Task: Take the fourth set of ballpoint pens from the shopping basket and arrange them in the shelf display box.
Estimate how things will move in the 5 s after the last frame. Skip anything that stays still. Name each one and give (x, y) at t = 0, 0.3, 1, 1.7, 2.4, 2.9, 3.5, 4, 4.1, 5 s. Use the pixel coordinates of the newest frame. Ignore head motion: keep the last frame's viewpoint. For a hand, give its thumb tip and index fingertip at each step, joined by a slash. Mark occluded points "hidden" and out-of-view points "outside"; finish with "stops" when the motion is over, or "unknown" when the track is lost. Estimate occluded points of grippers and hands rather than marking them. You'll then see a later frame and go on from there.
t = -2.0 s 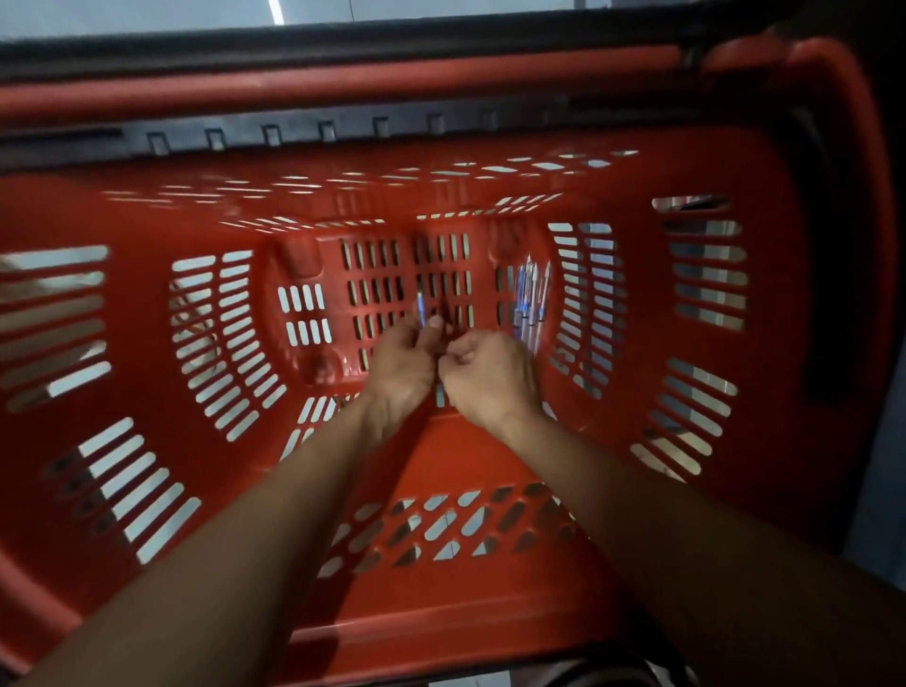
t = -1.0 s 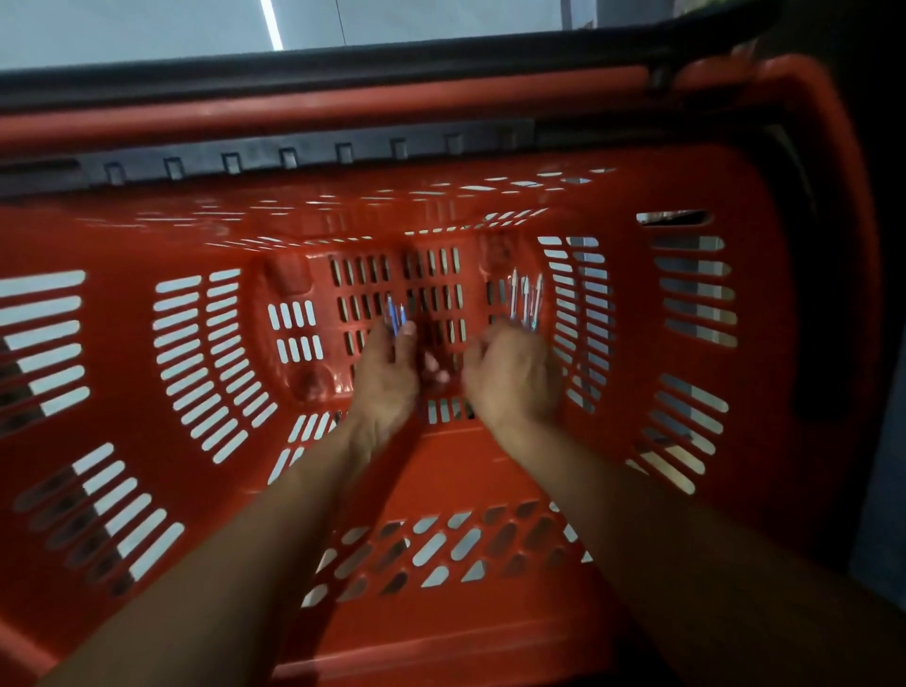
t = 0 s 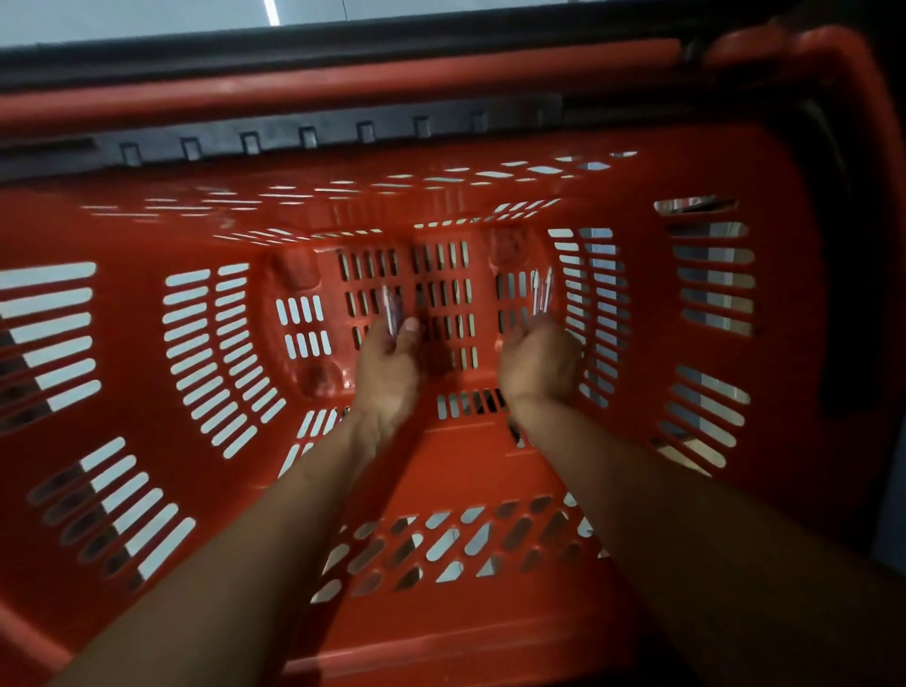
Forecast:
bunch of ballpoint pens: (394, 314) (403, 318) (386, 310) (384, 316) (413, 442) hidden hidden hidden hidden hidden
left hand: (413, 314)/(421, 317) (432, 316)/(435, 318) (410, 301)/(423, 328) (410, 315)/(415, 321) (523, 501)/(512, 485) unknown
right hand: (523, 322)/(522, 328) (538, 328)/(548, 332) (459, 338)/(458, 335) (523, 304)/(527, 312) (589, 475)/(672, 477) unknown

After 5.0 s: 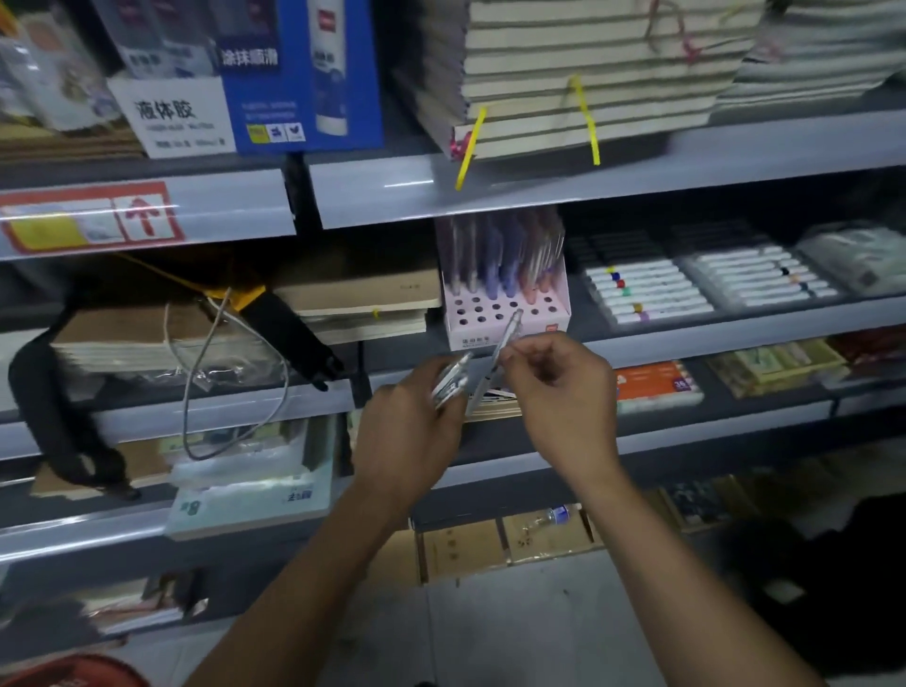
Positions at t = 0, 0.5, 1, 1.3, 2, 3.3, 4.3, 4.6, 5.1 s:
bunch of ballpoint pens: (452, 382) (469, 349) (471, 354) (469, 355) (435, 349) (458, 365) (445, 346) stops
clear white ballpoint pen: (497, 357) (506, 273) (475, 263) (462, 263) hidden hidden hidden hidden hidden
left hand: (452, 387)/(460, 360) (462, 360)/(464, 312) (463, 364)/(468, 318) (460, 366)/(467, 314) (450, 322)/(456, 354) (489, 379)/(489, 389) (447, 351)/(455, 338) stops
right hand: (507, 354)/(507, 350) (522, 264)/(522, 262) (495, 250)/(497, 276) (479, 250)/(493, 277) (482, 289)/(472, 293) (461, 338)/(462, 334) (533, 231)/(523, 253) (524, 228)/(534, 259) (512, 233)/(522, 263)

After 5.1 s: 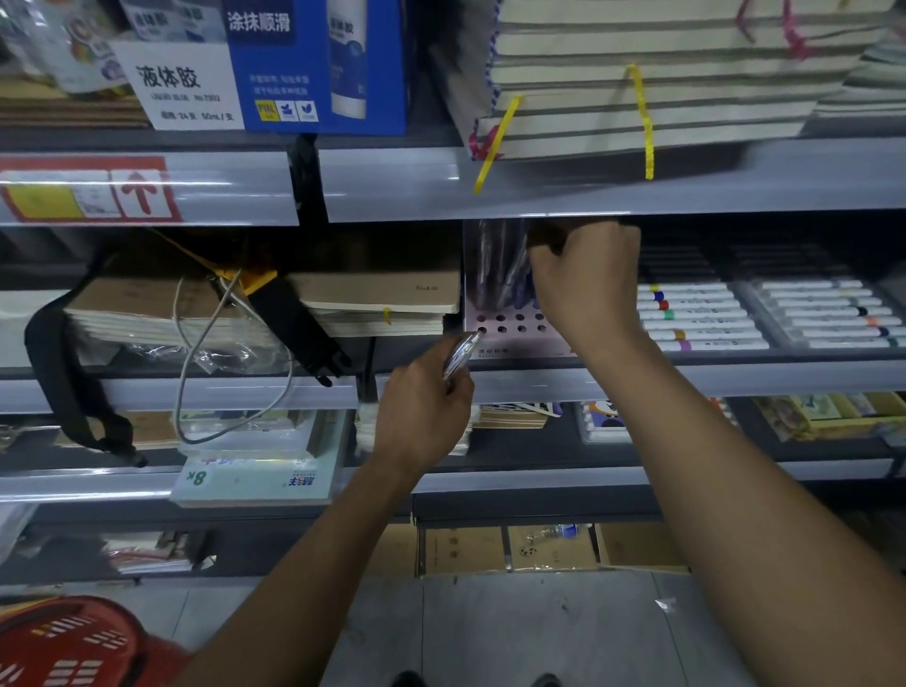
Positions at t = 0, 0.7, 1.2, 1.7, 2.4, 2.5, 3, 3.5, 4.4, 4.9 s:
bunch of ballpoint pens: (460, 356) (461, 355) (453, 370) (461, 349) (468, 355) (468, 355) (452, 365) (474, 372) hidden hidden
clear white ballpoint pen: hidden hidden (463, 344) (490, 341) (500, 279) (493, 285) hidden hidden hidden hidden
blue ballpoint pen: hidden hidden hidden hidden hidden hidden hidden (480, 363) (547, 286) (525, 293)
left hand: (457, 366)/(468, 354) (452, 368)/(459, 363) (457, 351)/(466, 359) (468, 348)/(477, 358) (463, 366)/(473, 328) (462, 366)/(472, 329) (444, 348)/(465, 361) (469, 345)/(487, 352) (470, 352)/(487, 331) (470, 349)/(487, 340)
right hand: (545, 241)/(552, 277) (518, 253)/(524, 279) (510, 322)/(496, 316) (480, 342)/(485, 352) (518, 262)/(514, 266) (505, 261)/(502, 267) (513, 320)/(504, 319) (489, 358)/(485, 363) (572, 262)/(572, 256) (537, 266)/(533, 268)

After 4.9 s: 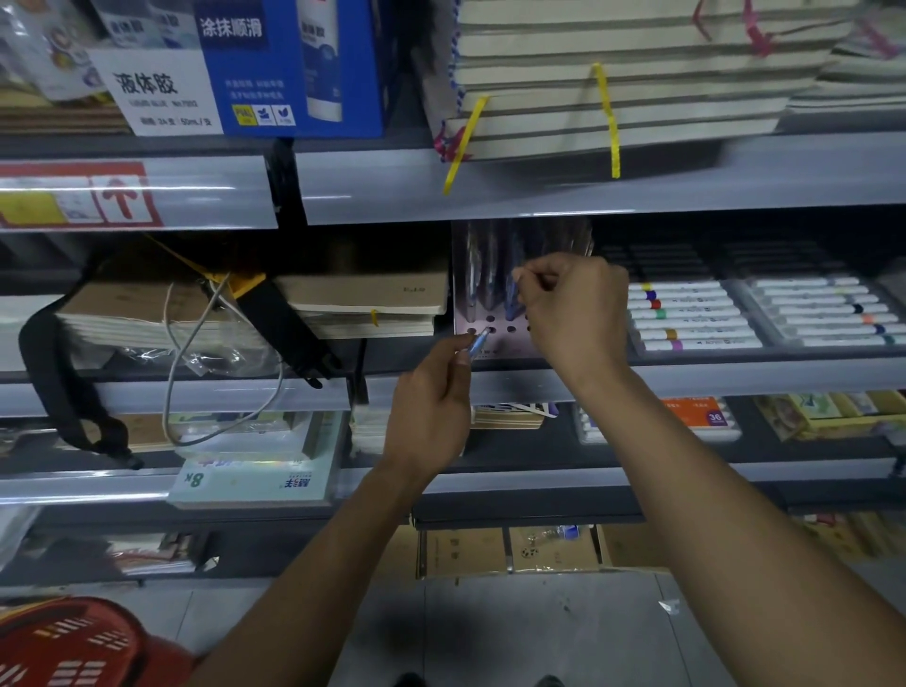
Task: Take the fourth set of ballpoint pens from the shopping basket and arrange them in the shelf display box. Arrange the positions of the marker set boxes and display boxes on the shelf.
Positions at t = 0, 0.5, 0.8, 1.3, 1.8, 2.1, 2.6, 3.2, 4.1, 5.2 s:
blue ballpoint pen: (477, 344) (477, 345) (490, 347) (534, 320) (544, 288) (536, 294) hidden hidden hidden hidden
left hand: (458, 350)/(476, 341) (460, 358)/(472, 349) (471, 361)/(485, 356) (478, 372)/(489, 328) (476, 383)/(482, 329) (477, 384)/(480, 333) (474, 391)/(483, 344) (603, 428)/(624, 394) outside outside
right hand: (524, 266)/(520, 268) (495, 353)/(487, 347) (497, 353)/(495, 346) (552, 306)/(552, 296) (566, 261)/(563, 264) (555, 267)/(551, 273) (559, 321)/(554, 315) (695, 439)/(711, 410) outside outside

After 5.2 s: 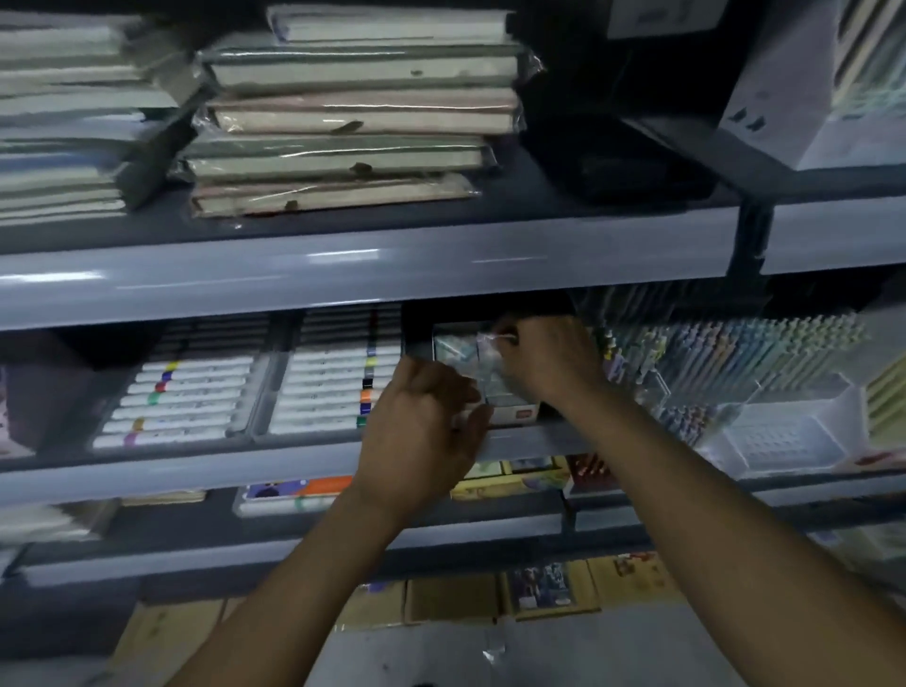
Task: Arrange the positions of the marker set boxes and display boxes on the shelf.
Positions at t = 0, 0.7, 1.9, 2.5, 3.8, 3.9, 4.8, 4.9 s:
clear marker set case with orange bear label: (269, 377) (269, 377) (269, 377) (269, 377) (269, 377) (269, 377) (253, 377) (245, 379)
left hand: (483, 404)/(470, 398) (483, 404)/(471, 400) (472, 412)/(468, 405) (460, 419)/(464, 407) (238, 385)/(241, 353) (241, 388)/(244, 345) (136, 394)/(118, 369) (126, 375)/(90, 353)
right hand: (493, 335)/(496, 335) (458, 338)/(463, 334) (468, 355)/(466, 361) (467, 347)/(461, 351) (265, 376)/(311, 338) (267, 377)/(313, 332) (291, 387)/(343, 347) (286, 391)/(338, 351)

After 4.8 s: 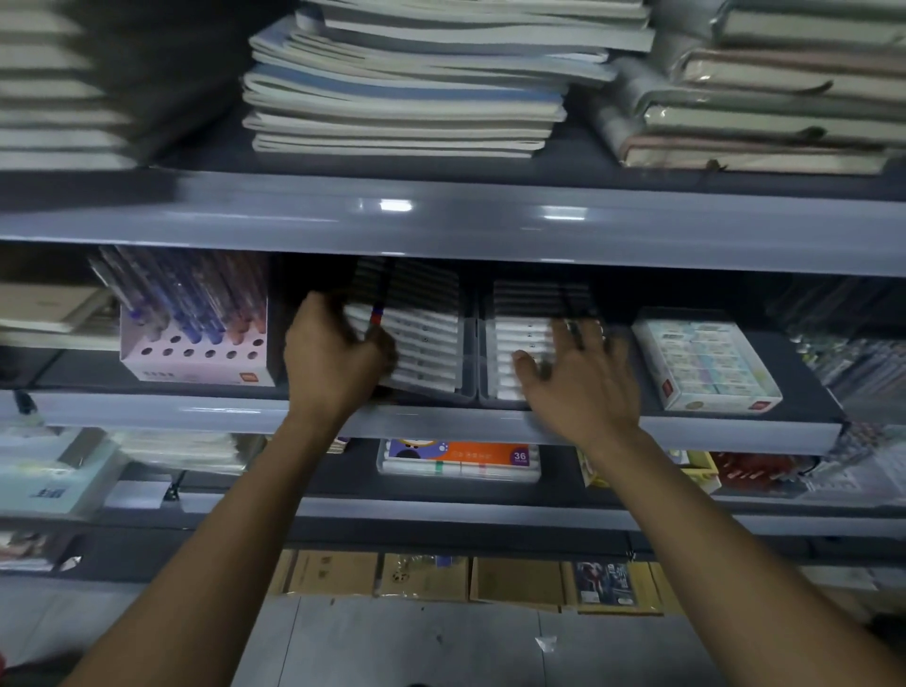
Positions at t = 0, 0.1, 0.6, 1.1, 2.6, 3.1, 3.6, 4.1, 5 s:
clear marker set case with orange bear label: (474, 337) (473, 338) (528, 323) (530, 338) (473, 460) (488, 468) (497, 474) (468, 455) (522, 335)
left hand: (382, 338)/(355, 313) (383, 319)/(346, 293) (598, 353)/(558, 313) (511, 358)/(466, 321) (358, 358)/(377, 379) (414, 393)/(398, 427) (403, 415)/(391, 448) (394, 327)/(360, 303) (497, 386)/(493, 342)
right hand: (522, 351)/(556, 319) (519, 355)/(553, 322) (592, 363)/(606, 324) (576, 381)/(610, 367) (577, 432)/(589, 378) (592, 427)/(584, 402) (571, 408)/(577, 426) (550, 422)/(547, 423) (537, 374)/(556, 346)

